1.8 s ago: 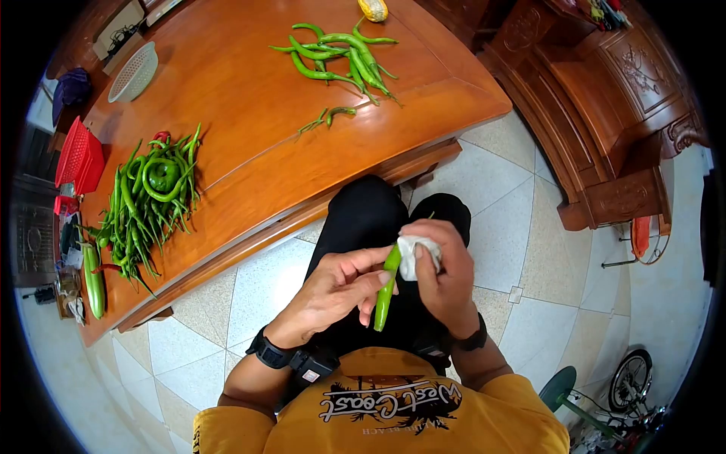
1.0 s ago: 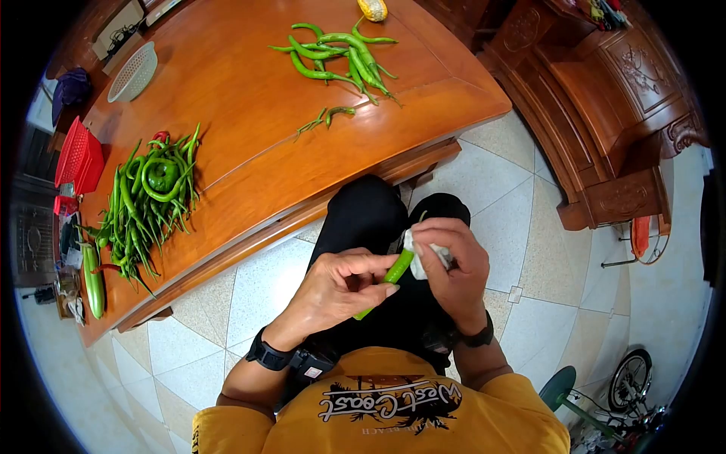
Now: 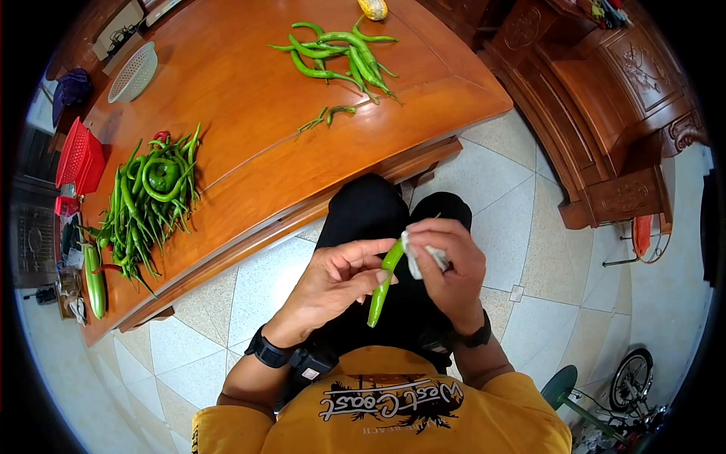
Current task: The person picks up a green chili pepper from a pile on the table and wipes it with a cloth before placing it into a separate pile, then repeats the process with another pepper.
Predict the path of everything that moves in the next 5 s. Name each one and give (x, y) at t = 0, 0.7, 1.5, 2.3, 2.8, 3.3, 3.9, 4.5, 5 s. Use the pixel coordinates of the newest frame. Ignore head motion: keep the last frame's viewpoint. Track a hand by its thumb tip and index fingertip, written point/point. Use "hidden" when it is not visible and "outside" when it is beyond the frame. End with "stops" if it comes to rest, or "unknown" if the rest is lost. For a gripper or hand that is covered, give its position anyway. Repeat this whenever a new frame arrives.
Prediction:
long green chili pepper: (387, 272) (388, 271) (390, 271) (384, 275) (388, 275) (391, 274) (394, 275) (387, 262) (372, 260)
crumpled white cloth: (423, 258) (426, 254) (420, 260) (412, 270) (418, 262) (425, 257) (427, 258) (417, 276) (414, 263)
left hand: (384, 274)/(395, 243) (386, 274)/(400, 249) (389, 280)/(405, 253) (378, 271)/(402, 253) (380, 272)/(407, 260) (384, 276)/(409, 264) (394, 284)/(416, 272) (388, 271)/(407, 255) (365, 273)/(384, 258)
right hand: (414, 247)/(415, 239) (417, 244)/(418, 234) (409, 252)/(409, 245) (395, 269)/(400, 257) (405, 259)/(410, 247) (414, 249)/(419, 239) (417, 252)/(421, 240) (400, 276)/(402, 266) (412, 252)/(415, 244)

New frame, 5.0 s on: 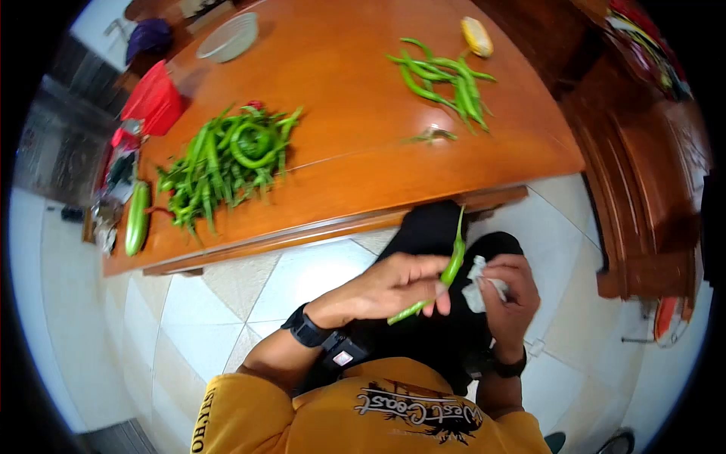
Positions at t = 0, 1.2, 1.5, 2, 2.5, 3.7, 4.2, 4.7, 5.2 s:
crumpled white cloth: (480, 288) (490, 287) (514, 290) (534, 265) (527, 276) (518, 275) (499, 296) (484, 307) (487, 306)
small curved green chili pepper: (417, 44) (417, 44) (417, 44) (417, 44) (417, 44) (443, 45) (487, 141) (516, 274) (491, 272)
bunch of green chili peppers: (446, 83) (446, 83) (446, 83) (455, 93) (440, 129) (433, 126) stops
left hand: (441, 286)/(457, 277) (369, 130)/(369, 95) (455, 104)/(473, 78) (484, 79)/(461, 62) (458, 107)/(446, 102) (434, 56)/(430, 51) (480, 292)/(485, 282) (465, 302)/(483, 275) (463, 306)/(482, 284)
right hand: (480, 278)/(487, 272) (484, 280)/(493, 273) (508, 281)/(517, 275) (525, 259)/(536, 252) (518, 268)/(529, 261) (509, 268)/(520, 260) (490, 286)/(500, 279) (478, 297)/(485, 291) (475, 298)/(481, 292)

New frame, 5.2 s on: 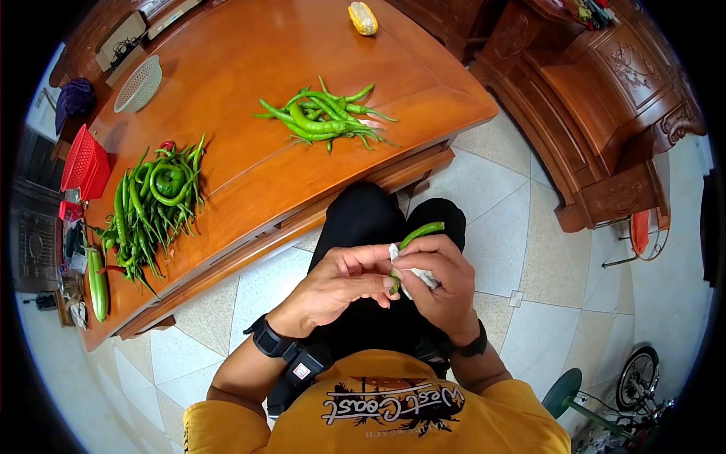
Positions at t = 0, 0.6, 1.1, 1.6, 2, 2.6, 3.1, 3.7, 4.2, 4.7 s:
crumpled white cloth: (414, 275) (414, 271) (411, 272) (424, 257) (414, 273) (408, 281) (424, 258) (398, 286) (426, 255) (416, 263)
small curved green chili pepper: (408, 239) (411, 238) (397, 242) (404, 268) (401, 247) (400, 243) (400, 262) (389, 240) (393, 263) (390, 274)
left hand: (390, 281)/(406, 254) (391, 283)/(408, 260) (385, 276)/(405, 253) (387, 291)/(411, 267) (389, 281)/(407, 258) (379, 274)/(397, 249) (384, 286)/(401, 269) (379, 264)/(393, 240) (382, 279)/(401, 256) (391, 286)/(405, 261)
right hand: (400, 270)/(402, 262) (402, 265)/(405, 259) (396, 272)/(399, 267) (414, 251)/(417, 245) (405, 268)/(408, 260) (394, 281)/(395, 272) (414, 250)/(419, 241) (381, 293)/(384, 285) (419, 248)/(422, 239) (408, 258)/(411, 252)

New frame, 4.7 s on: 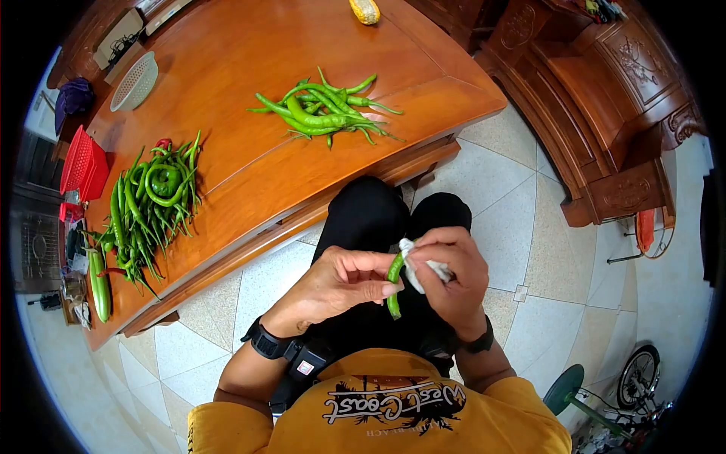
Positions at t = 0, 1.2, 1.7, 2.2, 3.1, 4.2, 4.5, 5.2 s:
crumpled white cloth: (421, 267) (421, 266) (419, 268) (421, 272) (427, 268) (405, 291) (427, 267) (407, 289)
small curved green chili pepper: (392, 279) (394, 273) (398, 277) (396, 281) (401, 291) (392, 260) (402, 284) (391, 261)
left hand: (394, 291)/(409, 264) (383, 283)/(402, 248) (391, 284)/(408, 254) (386, 288)/(406, 260) (394, 298)/(413, 282) (384, 270)/(398, 255) (394, 288)/(409, 274) (382, 269)/(396, 254)
right hand: (412, 261)/(415, 256) (412, 261)/(416, 255) (409, 262)/(410, 256) (412, 267)/(413, 260) (416, 262)/(420, 255) (388, 291)/(388, 286) (418, 259)/(421, 251) (391, 285)/(391, 280)

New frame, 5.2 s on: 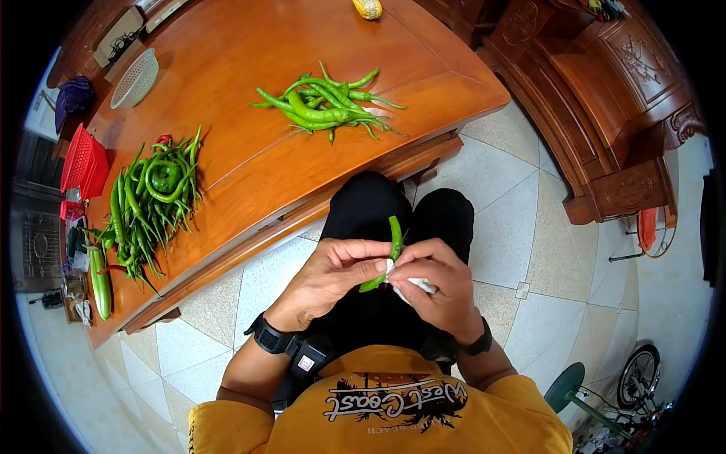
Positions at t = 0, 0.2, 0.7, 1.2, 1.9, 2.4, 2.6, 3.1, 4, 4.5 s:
crumpled white cloth: (410, 285) (420, 270) (420, 272) (392, 295) (427, 264) (425, 265) (413, 277) (405, 286) (420, 260) (420, 260)
small curved green chili pepper: (394, 257) (397, 279) (398, 266) (384, 243) (400, 274) (398, 277) (393, 261) (389, 256) (105, 190) (106, 199)
left hand: (384, 265)/(398, 250) (391, 280)/(407, 267) (391, 277)/(404, 258) (374, 255)/(387, 234) (393, 284)/(408, 266) (392, 283)/(409, 265) (391, 271)/(404, 252) (383, 262)/(395, 239) (109, 206)/(103, 190) (105, 212)/(93, 199)
right hand: (394, 281)/(393, 276) (412, 262)/(414, 255) (409, 266)/(409, 258) (379, 302)/(379, 295) (418, 256)/(419, 249) (415, 256)/(416, 249) (402, 270)/(403, 261) (391, 283)/(392, 275) (419, 248)/(419, 243) (418, 249)/(418, 244)

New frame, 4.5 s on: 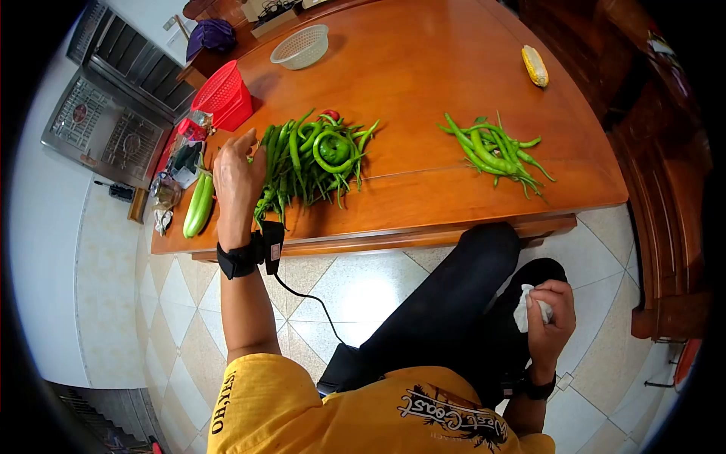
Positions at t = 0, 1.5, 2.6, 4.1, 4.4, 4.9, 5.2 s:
crumpled white cloth: (530, 309) (538, 312) (543, 307) (540, 308) (530, 310) (521, 314) (551, 303)
thick curved green chili pepper: (485, 157) (435, 119) (516, 297) (518, 287) (519, 287) (541, 289) (527, 288)
left hand: (260, 149)/(250, 132) (445, 129)/(440, 117) (505, 303)/(519, 288) (503, 288)/(513, 278) (508, 291)/(519, 277) (504, 289)/(515, 278) (508, 307)/(519, 292)
right hand: (531, 300)/(535, 295) (533, 302)/(541, 298) (544, 295)/(550, 289) (536, 297)/(546, 289) (525, 300)/(535, 292) (509, 305)/(516, 296) (545, 290)/(553, 282)

